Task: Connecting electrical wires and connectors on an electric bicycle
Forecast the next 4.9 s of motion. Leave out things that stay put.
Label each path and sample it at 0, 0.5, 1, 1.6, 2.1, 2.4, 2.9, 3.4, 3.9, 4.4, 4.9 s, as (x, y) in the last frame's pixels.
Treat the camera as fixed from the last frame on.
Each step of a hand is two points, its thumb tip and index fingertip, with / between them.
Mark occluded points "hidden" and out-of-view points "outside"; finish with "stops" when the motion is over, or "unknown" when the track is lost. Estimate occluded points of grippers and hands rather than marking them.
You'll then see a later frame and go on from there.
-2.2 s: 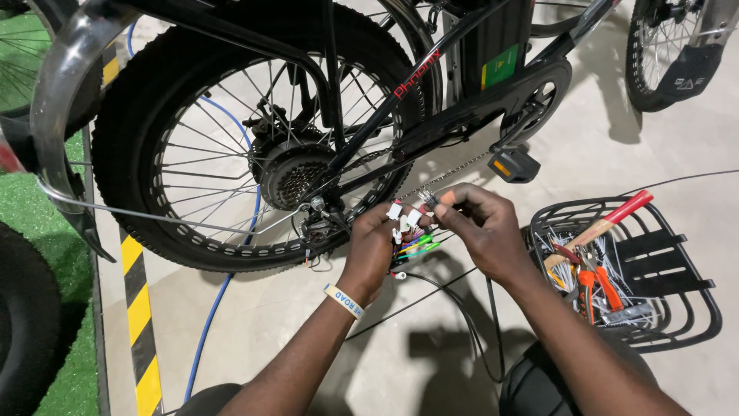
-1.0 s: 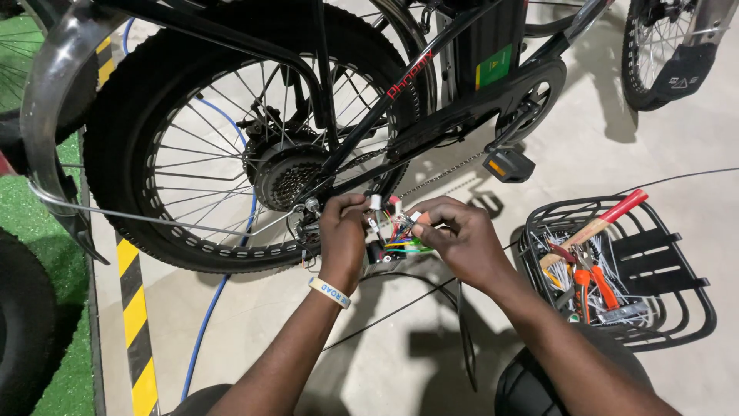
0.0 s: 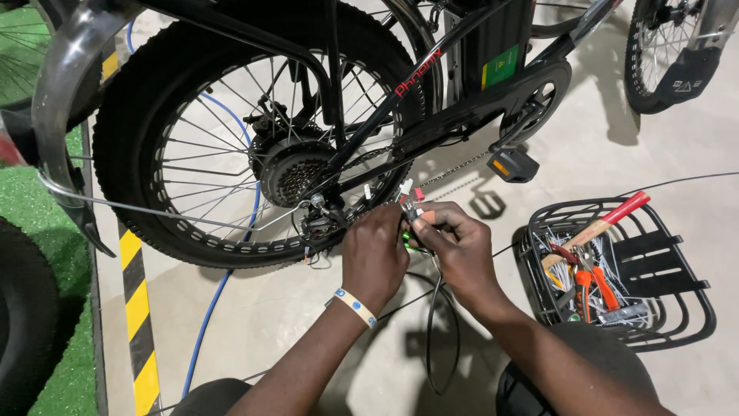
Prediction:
controller wire bundle with white connectors: (406, 231) (401, 232) (407, 239) (415, 210) (411, 220) (411, 225) (410, 221) (404, 229) stops
black cable with loose wire ends: (434, 303) (470, 302) (472, 307) (474, 301) (463, 299) (468, 298) (471, 299) (474, 300) (463, 304) stops
left hand: (393, 231)/(402, 219) (398, 214)/(402, 209) (411, 225)/(409, 230) (371, 230)/(392, 187) (421, 217)/(426, 215) (427, 218)/(426, 214) (418, 217)/(415, 208) (390, 200)/(391, 193) (392, 206)/(389, 200) (388, 203)/(386, 198) (387, 203)/(384, 196)
right hand: (416, 224)/(417, 227) (429, 206)/(429, 204) (416, 212)/(417, 210) (449, 188)/(452, 189) (448, 199)/(450, 197) (453, 200)/(456, 198) (438, 203)/(441, 201) (421, 217)/(424, 214) (419, 221)/(417, 220) (420, 217)/(417, 219) (419, 225)/(422, 221)

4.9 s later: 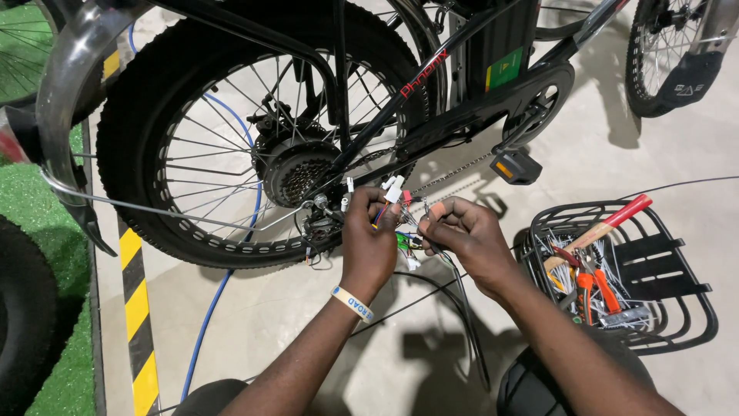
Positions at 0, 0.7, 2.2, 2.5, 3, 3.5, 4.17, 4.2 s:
black cable with loose wire ends: (466, 306) (480, 305) (463, 313) (478, 311) stops
left hand: (392, 205)/(389, 198) (393, 202)/(390, 195) (403, 208)/(398, 201) (399, 206)/(394, 200) (411, 212)/(405, 204) (403, 210)/(397, 202) stops
right hand: (424, 227)/(427, 224) (426, 224)/(435, 218) (415, 256)/(413, 240) (424, 237)/(424, 228) (428, 227)/(432, 221) (434, 213)/(433, 210) (419, 229)/(421, 218) (419, 229)/(421, 219)

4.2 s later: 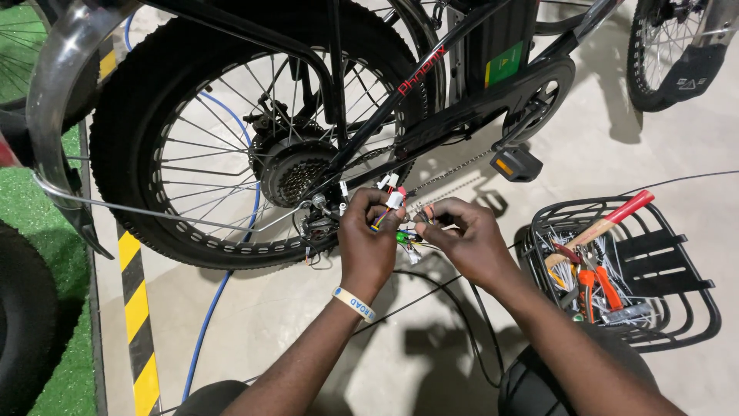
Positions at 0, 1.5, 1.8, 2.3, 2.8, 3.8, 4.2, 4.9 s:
controller wire bundle with white connectors: (402, 230) (410, 230) (409, 233) (413, 240) (420, 246) (411, 250) (415, 245) (413, 242)
black cable with loose wire ends: (482, 310) (488, 308) (484, 308) (488, 309) (497, 321) (497, 314) (497, 312) (491, 310)
left hand: (399, 208)/(393, 201) (409, 220)/(423, 202) (407, 232)/(417, 213) (412, 225)/(420, 219) (420, 225)/(420, 223) (421, 222)/(420, 218) (416, 221)/(419, 218) (415, 216)/(415, 219)
right hand: (418, 228)/(421, 218) (439, 212)/(448, 215) (437, 217)/(448, 222) (434, 220)/(442, 224) (434, 225)/(434, 224) (429, 230)/(427, 212) (439, 219)/(438, 209) (440, 223)/(437, 212)

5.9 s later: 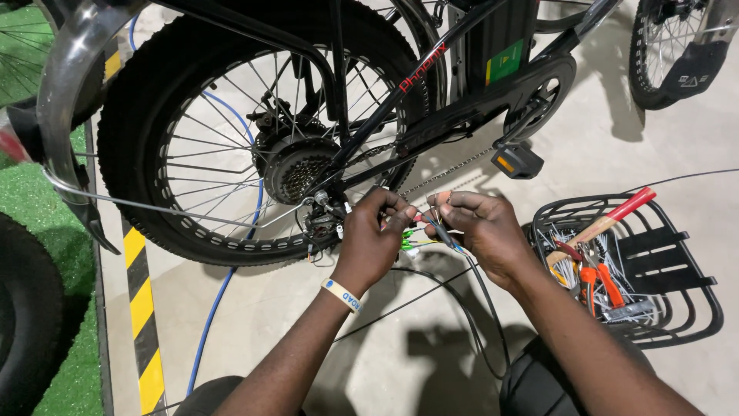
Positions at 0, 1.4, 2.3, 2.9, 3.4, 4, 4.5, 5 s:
controller wire bundle with white connectors: (409, 235) (412, 235) (413, 235) (418, 229) (421, 227) (424, 228) (424, 234) (432, 233)
left hand: (410, 209)/(407, 211) (411, 209)/(411, 211) (413, 209)/(414, 208) (421, 234)/(423, 210) (423, 219)/(424, 203) (427, 221)/(429, 206) (432, 232)/(433, 218) (438, 230)/(439, 221)
right hand: (442, 208)/(433, 201) (435, 221)/(429, 203) (436, 213)/(437, 211) (443, 214)/(451, 202) (444, 221)/(450, 200) (447, 226)/(454, 208) (441, 228)/(450, 213) (443, 230)/(449, 216)

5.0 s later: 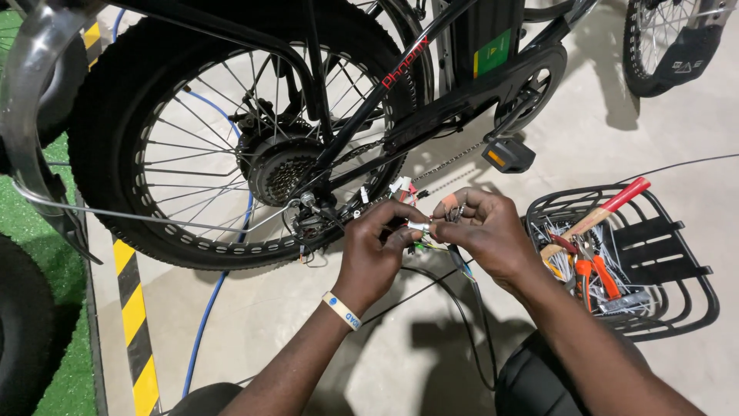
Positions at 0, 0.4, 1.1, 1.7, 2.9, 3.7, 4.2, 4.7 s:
controller wire bundle with white connectors: (417, 233) (415, 238) (404, 233) (404, 233) (403, 236) (406, 236) (406, 241) (398, 238)
black cable with loose wire ends: (480, 305) (485, 307) (463, 304) (466, 301) (461, 305) (471, 304) (477, 305) (464, 303)
left hand: (423, 230)/(424, 221) (426, 234)/(427, 225) (405, 210)/(411, 206) (406, 209)/(412, 205) (408, 230)/(408, 216) (410, 231)/(404, 215) (415, 238)/(404, 226) (403, 232)/(396, 214)
right hand: (430, 229)/(437, 214) (435, 234)/(441, 218) (426, 220)/(425, 211) (420, 222)/(421, 209) (422, 228)/(421, 224) (428, 225)/(432, 227) (420, 234)/(428, 237) (416, 233)/(423, 235)

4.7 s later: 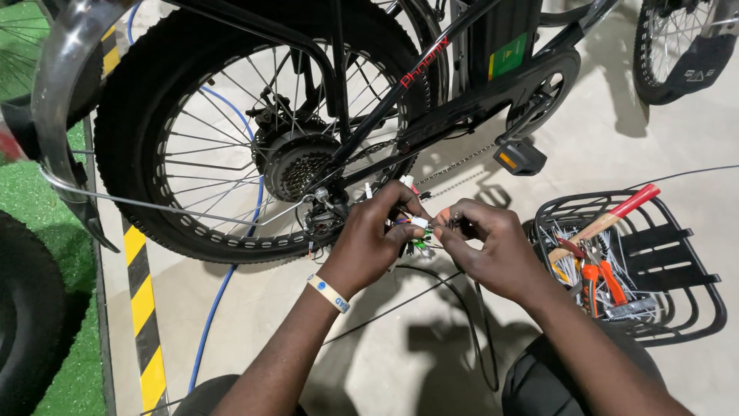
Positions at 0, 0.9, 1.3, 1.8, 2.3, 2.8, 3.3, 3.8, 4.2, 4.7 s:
left hand: (422, 229)/(416, 211) (427, 238)/(415, 227) (420, 224)/(411, 201) (415, 219)/(412, 209) (406, 222)/(408, 206) (410, 216)/(409, 202) (410, 215)/(412, 205) (406, 213)/(409, 204) (408, 208)/(408, 200) (402, 209)/(406, 202)
right hand: (434, 231)/(442, 233) (434, 235)/(442, 240) (437, 222)/(437, 215) (449, 207)/(449, 198) (462, 193)/(453, 189) (444, 211)/(449, 185) (438, 216)/(437, 199) (443, 219)/(439, 205) (446, 221)/(450, 179) (448, 210)/(445, 188)

